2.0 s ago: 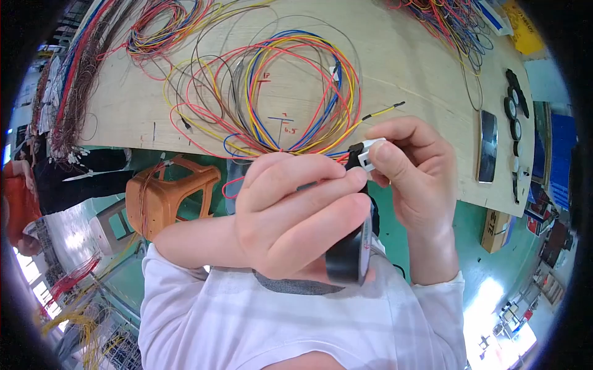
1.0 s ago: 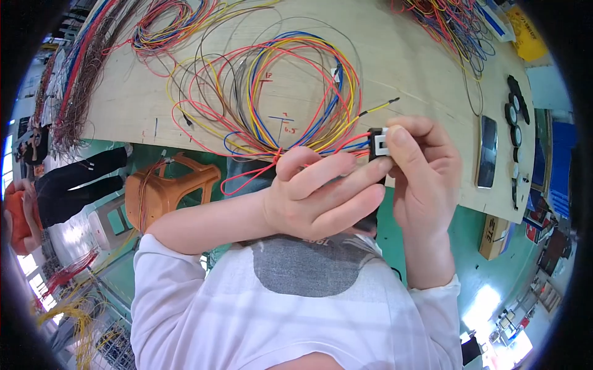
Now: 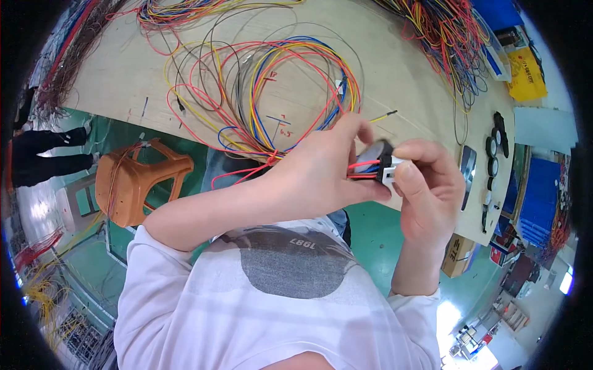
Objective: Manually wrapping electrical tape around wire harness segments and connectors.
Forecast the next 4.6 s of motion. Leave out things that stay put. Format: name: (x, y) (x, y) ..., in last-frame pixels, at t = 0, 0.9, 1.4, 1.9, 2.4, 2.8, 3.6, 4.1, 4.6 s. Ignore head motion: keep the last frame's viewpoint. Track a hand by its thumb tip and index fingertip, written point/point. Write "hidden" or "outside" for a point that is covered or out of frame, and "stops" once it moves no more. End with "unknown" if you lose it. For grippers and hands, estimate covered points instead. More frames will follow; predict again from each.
black electrical tape roll: (372, 155) (364, 112) (348, 238) (357, 213) (362, 117) (353, 205) (360, 124) (366, 167) (305, 172)
coiled multicolor wire harness: (283, 105) (253, 84) (273, 107) (269, 104) (271, 102) (263, 104) (262, 104) (259, 113) (260, 108)
left hand: (375, 200)/(370, 146) (372, 170)/(384, 111) (354, 242)/(377, 194) (363, 203)/(343, 172) (374, 137)/(373, 146) (365, 197)/(383, 168) (370, 149)/(371, 153) (364, 193)/(362, 149) (311, 199)/(354, 152)
right hand: (404, 170)/(407, 154) (395, 184)/(400, 165) (394, 149)/(391, 134) (391, 163)/(392, 141) (391, 166)/(395, 147) (395, 163)/(397, 150) (371, 172)/(381, 155) (400, 171)/(408, 171) (415, 178)/(420, 180)

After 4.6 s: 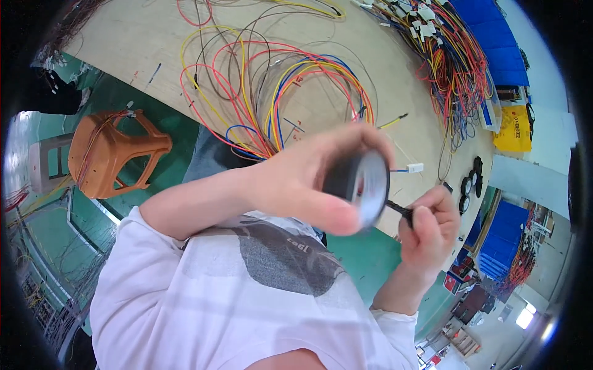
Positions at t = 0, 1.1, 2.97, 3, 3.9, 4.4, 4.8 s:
black electrical tape roll: (358, 190) (332, 227) (349, 113) (346, 114) (371, 173) (322, 157) (347, 126)
coiled multicolor wire harness: (292, 111) (287, 111) (274, 100) (273, 99) (283, 99) (300, 101) (320, 90)
left hand: (372, 215)/(394, 181) (373, 227)/(376, 164) (356, 144)/(366, 141) (350, 134)/(362, 135) (357, 198)/(359, 156) (343, 226)/(360, 147) (355, 174)/(349, 109)
right hand: (418, 206)/(421, 209) (402, 190)/(407, 191) (395, 188)/(409, 191) (404, 191)/(415, 195) (428, 178)/(429, 186) (440, 166)/(441, 173) (412, 176)/(427, 181)

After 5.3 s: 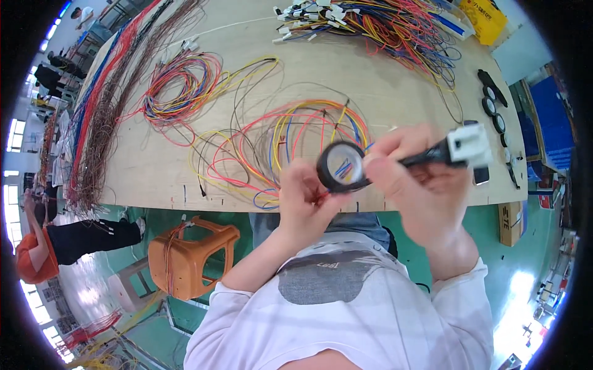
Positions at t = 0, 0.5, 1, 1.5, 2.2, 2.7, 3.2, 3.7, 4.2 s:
black electrical tape roll: (343, 167) (319, 232) (303, 154) (361, 196) (305, 202) (329, 150) (362, 171) hidden hidden
coiled multicolor wire harness: (287, 148) (307, 154) (306, 152) (305, 144) (292, 146) (292, 143) (302, 142) (302, 144) (298, 161)
left hand: (348, 194)/(319, 166) (350, 254)/(323, 209) (321, 181)/(319, 143) (336, 164)/(337, 146) (296, 211)/(297, 163) (342, 166)/(307, 131) (333, 179)/(337, 156) (349, 186)/(351, 175) (347, 174)/(353, 171)
right hand: (374, 167)/(397, 159) (416, 98)/(418, 112) (394, 110)/(395, 124) (398, 95)/(397, 103) (401, 80)/(408, 91) (392, 119)/(394, 124) (407, 76)/(411, 86) (364, 190)/(361, 180) (401, 172)/(394, 171)

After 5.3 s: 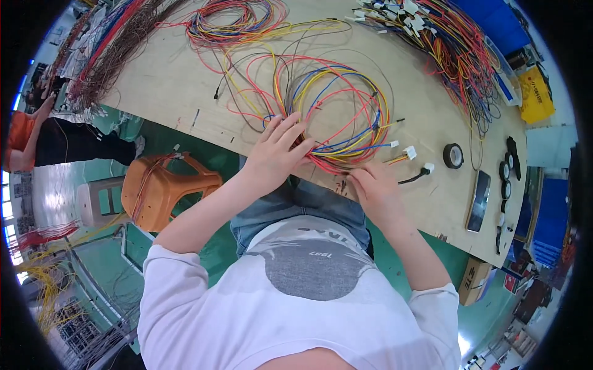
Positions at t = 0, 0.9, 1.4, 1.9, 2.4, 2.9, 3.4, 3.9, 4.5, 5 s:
coiled multicolor wire harness: (324, 116) (396, 95) hidden outside hidden hidden hidden hidden hidden hidden
multicolor wire harness with white connectors: (148, 176) (148, 176) (148, 176) (148, 176) (147, 184) (156, 190) (243, 218) (281, 220) (307, 206) (370, 164)
left hand: (305, 159)/(312, 139) (392, 144)/(400, 105) (339, 190)/(344, 150) (218, 21)/(207, 21) (156, 169)/(144, 160) (153, 181)/(152, 184) (218, 247)/(224, 265) (268, 233)/(289, 240) (281, 181)/(281, 183) (364, 179)/(371, 175)
right hand: (351, 184)/(353, 173) (404, 126)/(383, 103) unknown

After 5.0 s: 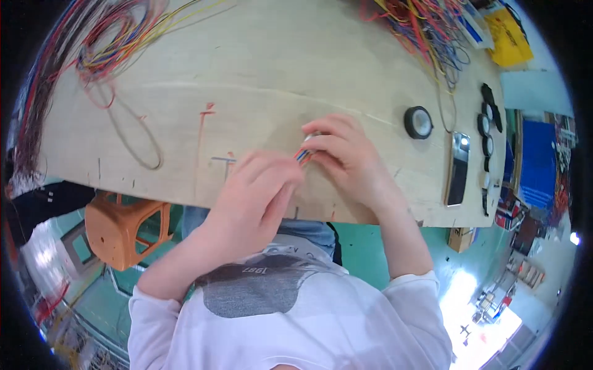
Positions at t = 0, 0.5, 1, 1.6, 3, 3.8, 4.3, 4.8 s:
black electrical tape roll: (418, 122) (415, 116) (326, 196) (340, 214) (341, 217) (331, 212) (323, 230) hidden
multicolor wire harness with white connectors: (301, 159) (304, 172) (297, 198) (316, 188) (311, 208) (288, 216) (290, 230) (283, 217)
left hand: (286, 196)/(294, 189) (313, 192)/(314, 187) (302, 177)/(310, 176) (311, 179)/(305, 180) (317, 179)/(314, 179) (300, 181)/(294, 182) (303, 195)/(300, 190) (305, 217)/(293, 197)
right hand: (320, 155)/(314, 144) (407, 126)/(417, 118) (331, 233)/(341, 203) (333, 192)/(332, 202) (342, 197)/(341, 202) (317, 180)/(316, 183) (306, 197)/(305, 198) (302, 195)/(317, 200)

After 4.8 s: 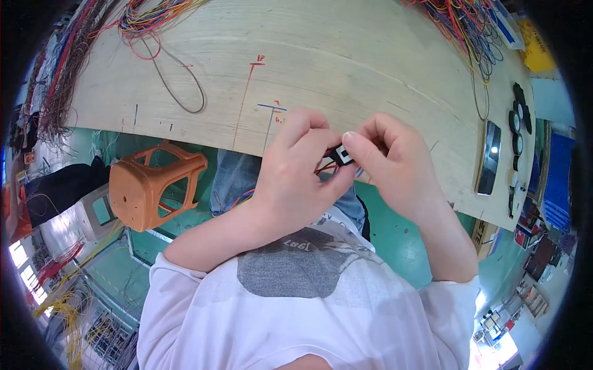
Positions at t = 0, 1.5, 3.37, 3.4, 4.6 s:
black electrical tape roll: hidden (307, 232) (331, 235) (332, 236) hidden
multicolor wire harness with white connectors: (324, 167) (352, 179) (291, 164) (291, 164) (307, 142)
left hand: (347, 167)/(339, 142) (327, 269)/(340, 169) (326, 222)/(339, 201) (328, 220)/(338, 202) (327, 149)/(296, 88)
right hand: (349, 140)/(361, 152) (361, 173)/(359, 172) (338, 129)/(335, 150) (337, 130)/(334, 151) (320, 137)/(321, 131)

